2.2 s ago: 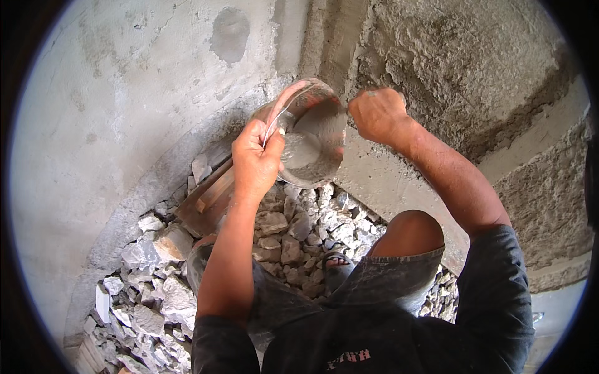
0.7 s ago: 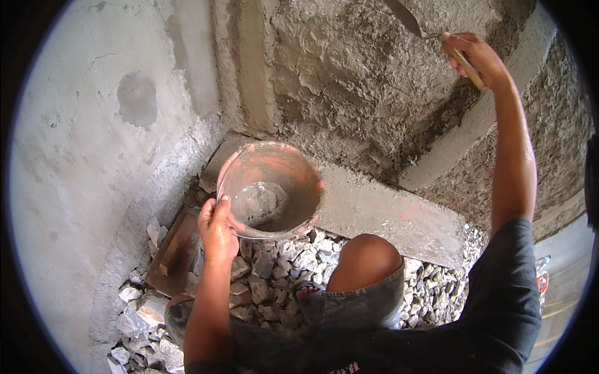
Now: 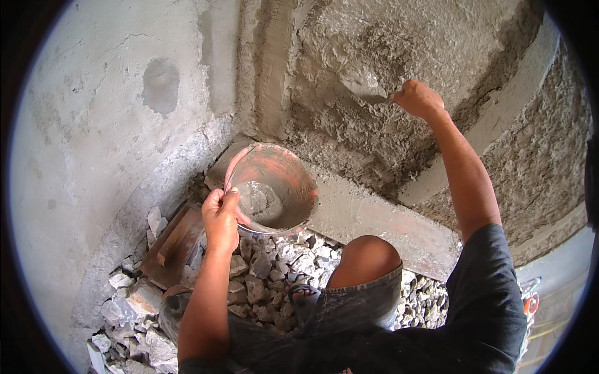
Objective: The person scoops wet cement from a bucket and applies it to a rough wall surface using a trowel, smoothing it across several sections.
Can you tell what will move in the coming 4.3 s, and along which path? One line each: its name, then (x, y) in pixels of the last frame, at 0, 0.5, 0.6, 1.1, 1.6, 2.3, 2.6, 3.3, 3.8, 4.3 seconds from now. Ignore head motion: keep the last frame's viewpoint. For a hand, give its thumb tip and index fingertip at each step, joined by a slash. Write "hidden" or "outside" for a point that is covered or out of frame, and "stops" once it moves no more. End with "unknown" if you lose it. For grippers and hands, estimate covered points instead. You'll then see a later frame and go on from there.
orange cement-stained bucket: (271, 189) (264, 192) (264, 191) (261, 195) (274, 196) (255, 177) (253, 184) (268, 188) (267, 190) (269, 194)
steel trowel with wooden handle: (372, 92) (377, 87) (374, 112) (407, 149) (332, 178) (271, 174) (278, 181) (302, 196) (407, 114) (387, 151)
left hand: (234, 189)/(232, 202) (228, 188)/(226, 199) (225, 189)/(223, 200) (222, 193)/(220, 206) (250, 195)/(245, 202) (234, 188)/(227, 198) (245, 193)/(237, 201) (233, 192)/(230, 204) (234, 193)/(232, 205) (238, 193)/(234, 204)
right hand: (399, 95)/(407, 95) (415, 104)/(424, 111) (415, 129)/(424, 135) (435, 147)/(435, 161) (366, 182)/(369, 178) (306, 172)/(305, 164) (310, 174)/(314, 171) (340, 202)/(344, 202) (439, 133)/(437, 142) (409, 150)/(414, 148)

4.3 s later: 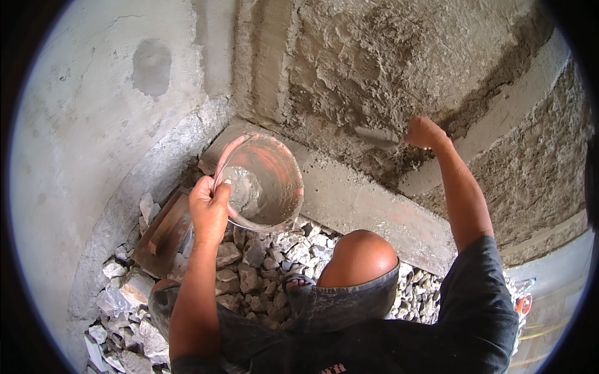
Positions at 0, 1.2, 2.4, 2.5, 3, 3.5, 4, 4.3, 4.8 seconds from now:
orange cement-stained bucket: (257, 182) (198, 174) (171, 156) (170, 155) (177, 153) (167, 155) (174, 161) (166, 145) (159, 145)
steel trowel with wooden handle: (385, 138) (349, 81) (189, 149) (171, 137) (196, 143) (202, 175) (202, 173) (218, 128) (211, 162)
left hand: (225, 181)/(221, 193) (170, 176)/(169, 186) (136, 176)/(134, 185) (137, 177)/(135, 186) (148, 172)/(146, 182) (146, 175)/(143, 184) (155, 175)/(152, 186) (137, 174)/(134, 184) (144, 155)/(140, 167)
right hand: (409, 138)/(413, 136) (389, 112)/(390, 114) (235, 167)/(226, 154) (220, 165)/(211, 153) (231, 159)/(230, 147) (241, 170)/(235, 159) (237, 176)/(239, 170) (278, 151)/(266, 137) (259, 173)/(250, 162)

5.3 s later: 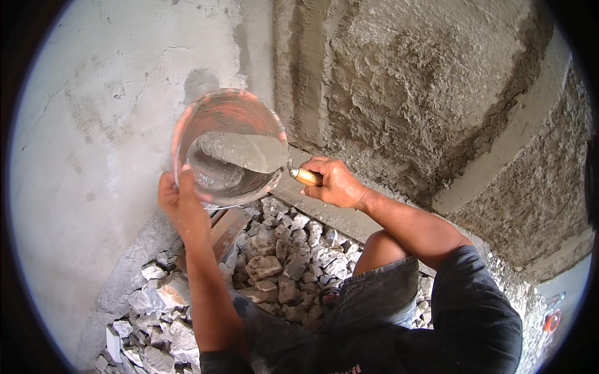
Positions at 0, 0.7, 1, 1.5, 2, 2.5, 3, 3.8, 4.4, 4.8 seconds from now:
orange cement-stained bucket: (229, 148) (298, 196) (296, 205) (279, 211) (268, 205) (269, 208) (276, 209) (270, 211) (212, 199) (127, 318)
steel trowel with wooden handle: (259, 155) (370, 185) (408, 207) (454, 199) (442, 198) (434, 189) (449, 170) (466, 172) (377, 171) (264, 178)
left hand: (188, 168)/(189, 179) (259, 193)/(257, 200) (268, 201)/(268, 197) (252, 206)/(253, 205) (243, 200)/(245, 198) (245, 200)/(245, 204) (251, 201)/(249, 208) (240, 207)/(239, 210) (153, 228)/(165, 231) (119, 368)/(126, 365)
right hand: (307, 193)/(301, 176) (402, 222)/(403, 204) (436, 244)/(442, 228) (476, 234)/(475, 234) (462, 221)/(464, 218) (454, 199)/(458, 198) (473, 185)/(476, 185) (495, 179)/(492, 188) (403, 185)/(413, 190) (295, 170)/(307, 164)

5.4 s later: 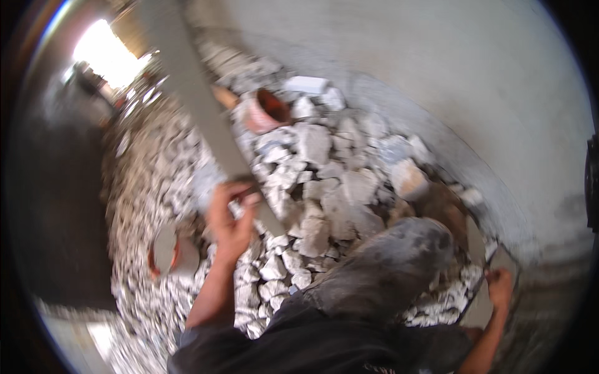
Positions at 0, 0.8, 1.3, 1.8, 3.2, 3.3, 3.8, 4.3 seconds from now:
steel trowel with wooden handle: (478, 249) (467, 244) (462, 243) (446, 238) (494, 336) (480, 351) (434, 347) (432, 349)
orange cement-stained bucket: (173, 252) hidden hidden hidden (275, 216) (331, 200) (499, 249) (464, 283)
left hand: (248, 199)/(242, 187) (445, 184)/(440, 158) (495, 213)/(495, 187) (450, 202)/(446, 176) (385, 257)/(380, 238) (418, 259)/(412, 245) (550, 226)/(541, 227) (488, 280)/(484, 277)
right hand: (488, 275)/(495, 278) (472, 264)/(474, 262) (468, 258)/(471, 258) (451, 254)/(455, 250) (471, 354)/(467, 356) (452, 364)/(449, 364) (407, 353)/(406, 353) outside

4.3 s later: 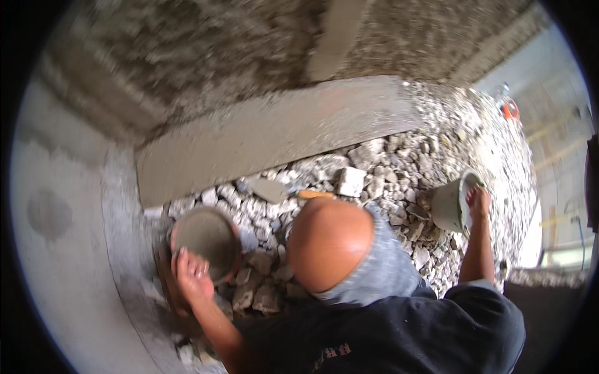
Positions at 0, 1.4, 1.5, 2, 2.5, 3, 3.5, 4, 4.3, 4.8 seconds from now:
steel trowel with wooden handle: (278, 192) (278, 192) (278, 192) (283, 185) (264, 179) (194, 195) (218, 212) (215, 212) (203, 220) (150, 83)
left hand: (182, 247)/(185, 260) (209, 207)/(211, 204) (197, 218)/(199, 214) (198, 250)/(191, 246) (191, 271)/(185, 273) (191, 263)/(191, 267) (183, 261)/(190, 270) (185, 268)/(184, 275) (172, 284)/(172, 290) (173, 280)/(174, 288)
right hand: (478, 186)/(475, 184) (220, 194)/(212, 203) (204, 231)/(198, 229) (316, 194)/(324, 186) (292, 167)/(302, 157) (202, 169)/(209, 159) (236, 185)/(241, 174) (246, 189)/(245, 179) (234, 194)/(232, 187) (194, 72)/(209, 73)

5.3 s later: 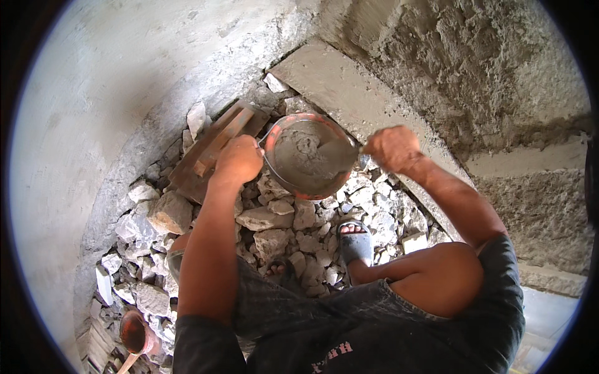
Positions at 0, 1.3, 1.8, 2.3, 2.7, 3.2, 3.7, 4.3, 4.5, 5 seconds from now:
steel trowel with wooden handle: (339, 156) (339, 146) (426, 94) hidden (399, 123) (331, 161) (340, 153) (474, 165) (489, 185) (541, 147)
left hand: (262, 148)/(253, 148) (248, 130)/(234, 139) (231, 120)/(223, 132) (234, 123)/(224, 135) (276, 129)/(259, 130) (283, 128)/(264, 133) (262, 127)/(253, 134) (246, 121)/(240, 136) (250, 123)/(243, 138) (246, 118)/(237, 134)
right hand: (376, 149)/(383, 152) (381, 166)/(382, 155) (475, 136)/(475, 113) (553, 58)/(548, 65) (437, 134)/(436, 130) (357, 162)/(363, 157) (377, 167)/(377, 157) (514, 204)/(518, 183) (524, 217)/(522, 202) (558, 186)/(556, 188)

